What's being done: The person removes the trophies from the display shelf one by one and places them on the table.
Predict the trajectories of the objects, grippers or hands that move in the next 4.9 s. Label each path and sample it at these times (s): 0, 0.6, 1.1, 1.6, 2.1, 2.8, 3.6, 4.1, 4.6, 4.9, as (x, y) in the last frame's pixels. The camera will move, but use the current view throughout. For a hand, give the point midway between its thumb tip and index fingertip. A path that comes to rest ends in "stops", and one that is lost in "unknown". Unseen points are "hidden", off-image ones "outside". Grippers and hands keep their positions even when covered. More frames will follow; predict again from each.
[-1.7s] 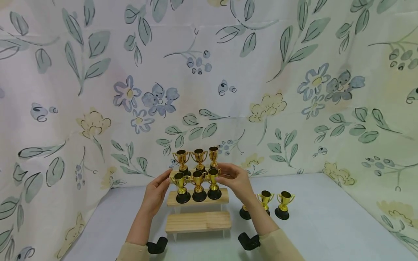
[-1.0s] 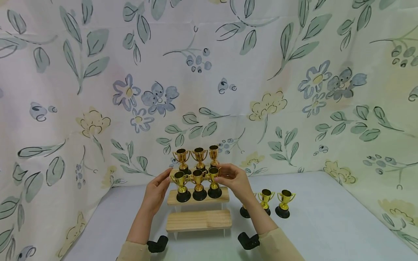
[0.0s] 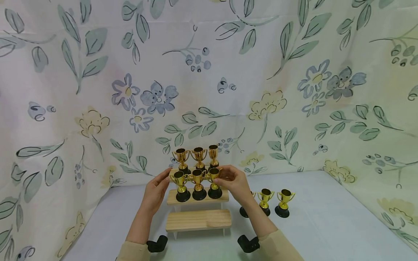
small gold trophy: (215, 183) (223, 186) (234, 188) (241, 192) (244, 196) (247, 204) (248, 212) (249, 216) stops
right hand: (214, 175) (223, 179) (236, 182) (243, 185) (246, 190) (249, 199) (250, 207) (251, 211) stops

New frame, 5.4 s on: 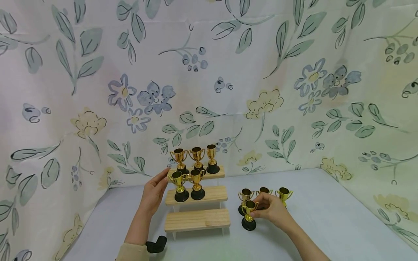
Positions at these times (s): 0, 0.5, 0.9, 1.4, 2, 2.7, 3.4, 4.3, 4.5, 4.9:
right hand: (251, 211) (250, 210) (249, 207) (251, 200) (244, 191) (216, 182) (202, 171) stops

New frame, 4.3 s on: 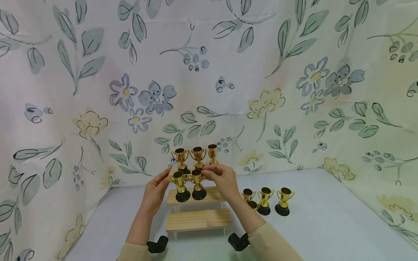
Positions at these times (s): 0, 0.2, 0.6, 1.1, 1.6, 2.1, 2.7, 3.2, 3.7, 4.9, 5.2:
small copper-gold trophy: (198, 185) (198, 184) (200, 185) (206, 185) (222, 180) (237, 179) (256, 180) (267, 185) (274, 189) (272, 202) (271, 206)
right hand: (201, 171) (201, 171) (204, 171) (211, 171) (229, 167) (247, 166) (268, 168) (279, 174) (285, 178) (280, 189) (280, 193)

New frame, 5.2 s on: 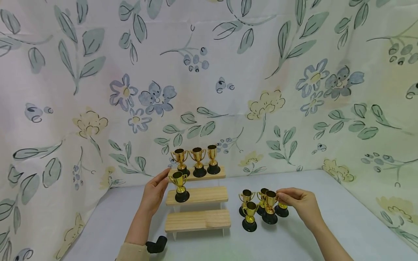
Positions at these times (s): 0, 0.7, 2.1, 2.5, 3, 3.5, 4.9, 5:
small copper-gold trophy: (270, 207) (270, 211) (271, 215) stops
right hand: (279, 194) (277, 200) (279, 204) (279, 201) (278, 191) (255, 185) (189, 175) (187, 176)

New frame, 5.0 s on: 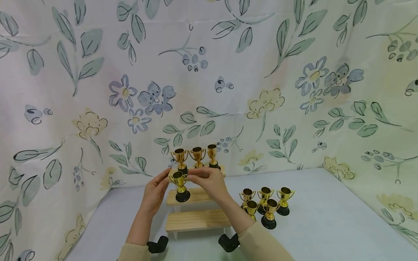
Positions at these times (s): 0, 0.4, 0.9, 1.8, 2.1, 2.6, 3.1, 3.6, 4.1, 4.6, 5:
small gold trophy: (180, 187) (181, 186) (181, 187) (195, 188) (205, 186) (221, 185) (245, 179) (264, 179) (279, 179) (294, 186) (296, 194)
right hand: (187, 175) (185, 176) (183, 175) (198, 174) (209, 173) (228, 172) (254, 167) (274, 166) (291, 167) (304, 174) (307, 182)

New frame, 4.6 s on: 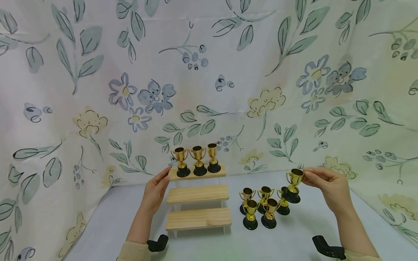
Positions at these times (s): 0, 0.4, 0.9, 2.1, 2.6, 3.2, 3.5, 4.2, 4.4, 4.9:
small gold trophy: (295, 186) (297, 193) (295, 203) (293, 212) stops
right hand: (305, 174) (308, 182) (306, 192) (305, 203) (307, 203) (314, 194) (316, 187) (289, 168) (277, 161) (244, 148)

